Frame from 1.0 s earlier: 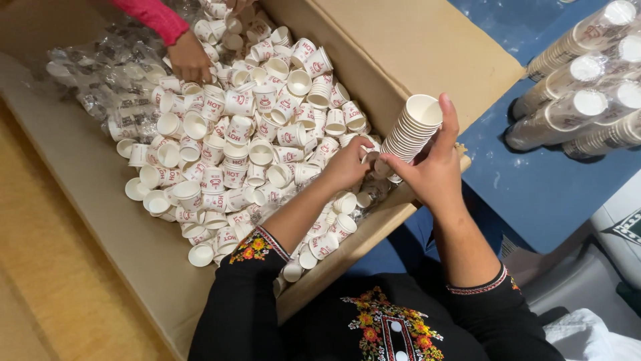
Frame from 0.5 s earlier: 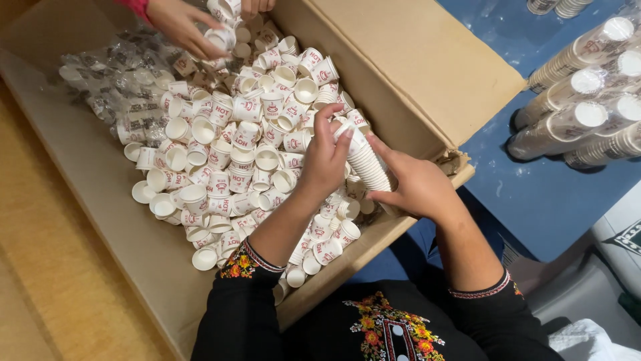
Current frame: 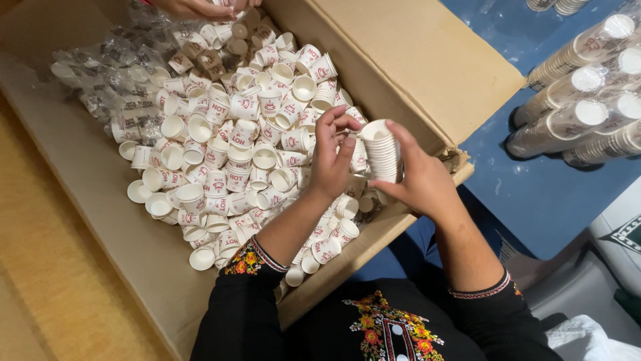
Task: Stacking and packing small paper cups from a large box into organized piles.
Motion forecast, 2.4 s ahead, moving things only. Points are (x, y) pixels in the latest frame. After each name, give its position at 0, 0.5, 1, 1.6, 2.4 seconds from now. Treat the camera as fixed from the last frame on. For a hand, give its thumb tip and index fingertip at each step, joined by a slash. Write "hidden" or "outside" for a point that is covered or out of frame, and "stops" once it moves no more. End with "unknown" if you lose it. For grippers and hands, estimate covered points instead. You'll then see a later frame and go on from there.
stack of nested white paper cups: (383, 155) (434, 129) (389, 141) (382, 145) (403, 131)
small white paper cup with red print: (377, 132) (465, 103) (385, 121) hidden hidden
small white paper cup with red print: hidden (372, 160) (343, 99) (378, 125) (412, 105)
left hand: (356, 141)/(345, 108) (375, 165)/(374, 159) (328, 106)/(319, 87) (377, 149)/(377, 110) (363, 138)/(366, 126)
right hand: (372, 187)/(393, 121) (407, 147)/(490, 109) (378, 174)/(408, 106) (372, 180)/(398, 109) (382, 164)/(435, 96)

